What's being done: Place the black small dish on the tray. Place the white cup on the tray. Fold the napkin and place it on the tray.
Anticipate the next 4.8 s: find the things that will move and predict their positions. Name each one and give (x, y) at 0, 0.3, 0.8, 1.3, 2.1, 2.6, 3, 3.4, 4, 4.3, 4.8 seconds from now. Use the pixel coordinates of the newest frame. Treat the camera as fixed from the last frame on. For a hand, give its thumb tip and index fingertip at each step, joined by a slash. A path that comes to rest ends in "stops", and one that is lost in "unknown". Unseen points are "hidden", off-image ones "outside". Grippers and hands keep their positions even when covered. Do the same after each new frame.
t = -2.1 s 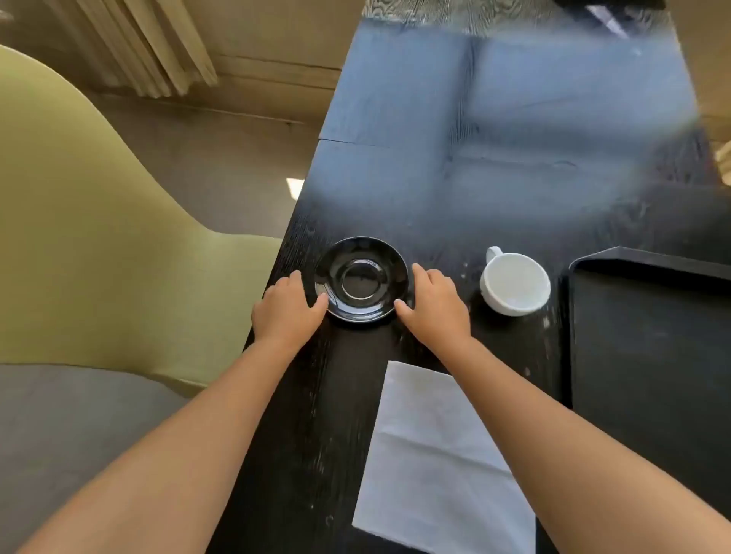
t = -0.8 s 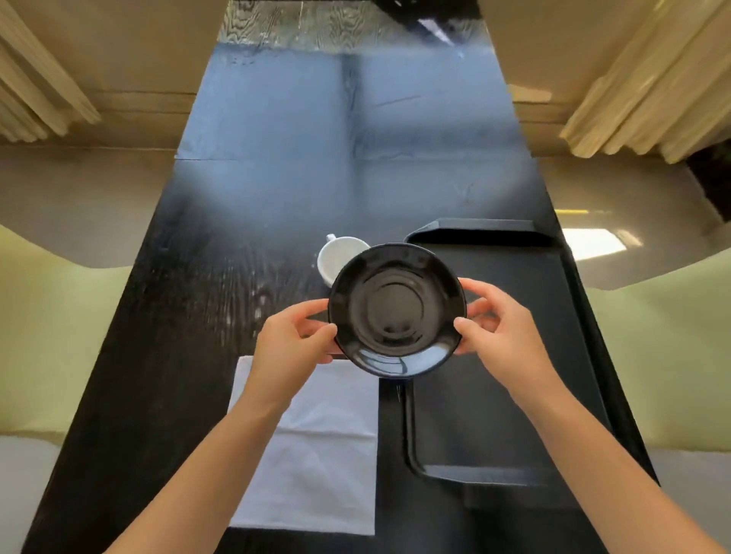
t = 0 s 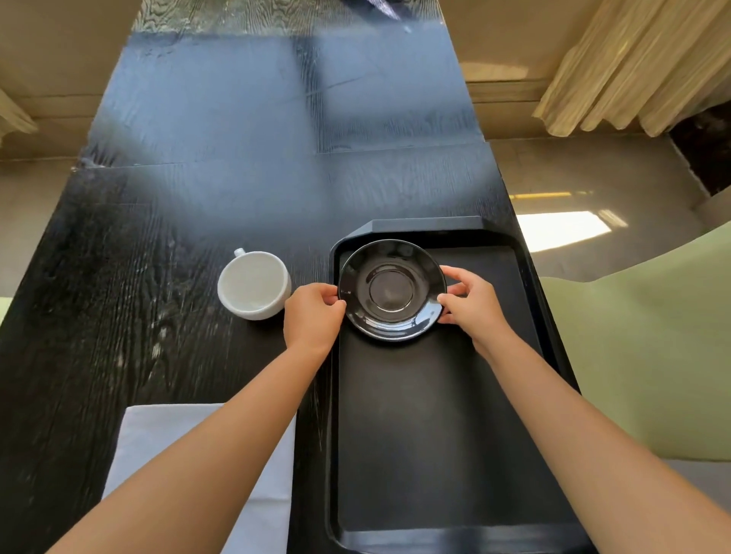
white cup: (254, 284) (254, 284) (254, 284) (254, 285) (360, 448) (375, 494) stops
white cloth napkin: (188, 480) (188, 480) (188, 480) (188, 480) (188, 480) (188, 480) (188, 480) (188, 480) (188, 480) (188, 480) (172, 531)
left hand: (340, 300)/(336, 286) (339, 297)/(331, 281) (321, 318)/(310, 289) (227, 332)/(231, 308) (332, 492)/(327, 475) (345, 540)/(346, 524) outside/(351, 525) outside/(214, 543) outside/(116, 548) outside outside
right hand: (441, 300)/(435, 267) (439, 298)/(436, 267) (396, 286)/(400, 253) (290, 305)/(290, 301) (398, 476)/(402, 455) (418, 524)/(414, 507) (431, 540)/(409, 508) outside outside outside outside

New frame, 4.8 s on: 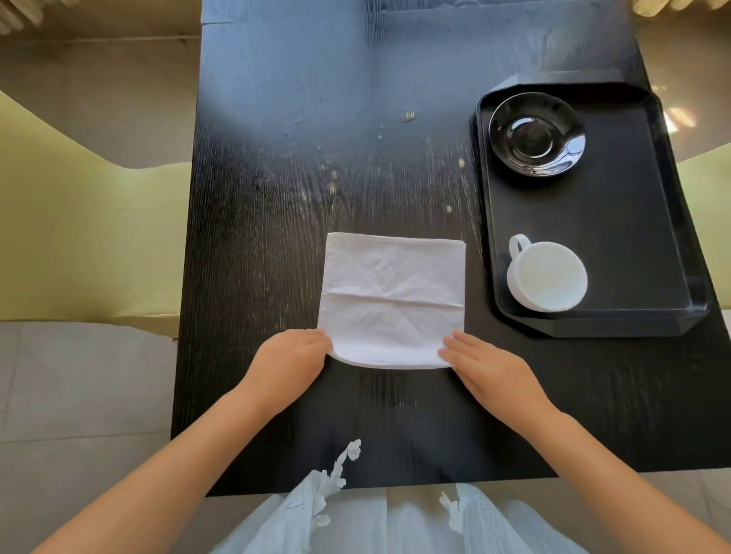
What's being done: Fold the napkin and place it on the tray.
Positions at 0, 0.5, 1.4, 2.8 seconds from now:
white cloth napkin: (393, 300) (380, 320) (381, 311) (376, 317)
left hand: (311, 354)/(316, 362) (305, 309)/(312, 297) (378, 321)/(377, 286) (312, 310)/(316, 307)
right hand: (464, 374)/(449, 357) (449, 302)/(451, 299) (390, 321)/(395, 286) (447, 310)/(441, 314)

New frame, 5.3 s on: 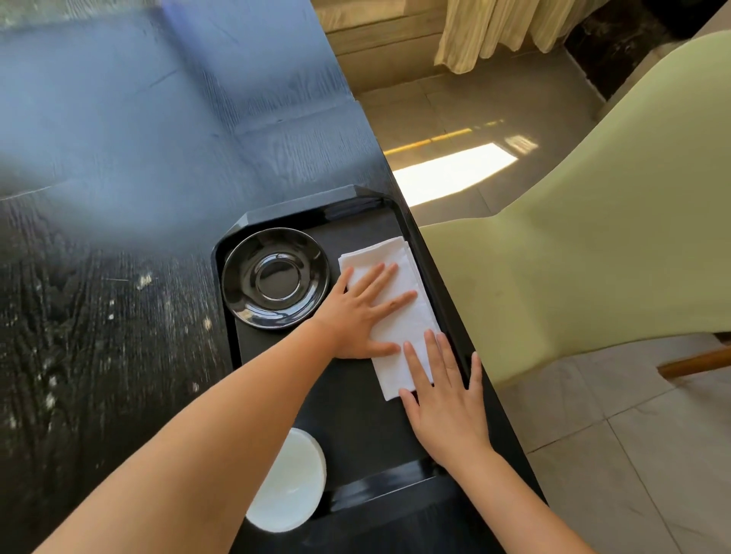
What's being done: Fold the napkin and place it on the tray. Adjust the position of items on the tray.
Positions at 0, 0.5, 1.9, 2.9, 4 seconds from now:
small black dish: (275, 278) (275, 276) (286, 291) stops
white cup: (283, 481) (283, 481) (288, 466) (307, 391) (309, 398)
left hand: (401, 342)/(413, 286) (266, 353)/(274, 312) (276, 519)/(275, 520) (290, 433)/(278, 398) (374, 333)/(387, 281)
right hand: (402, 384)/(413, 338) (328, 327)/(307, 295) (321, 466)/(326, 474) (338, 418)/(328, 396) (378, 376)/(387, 327)

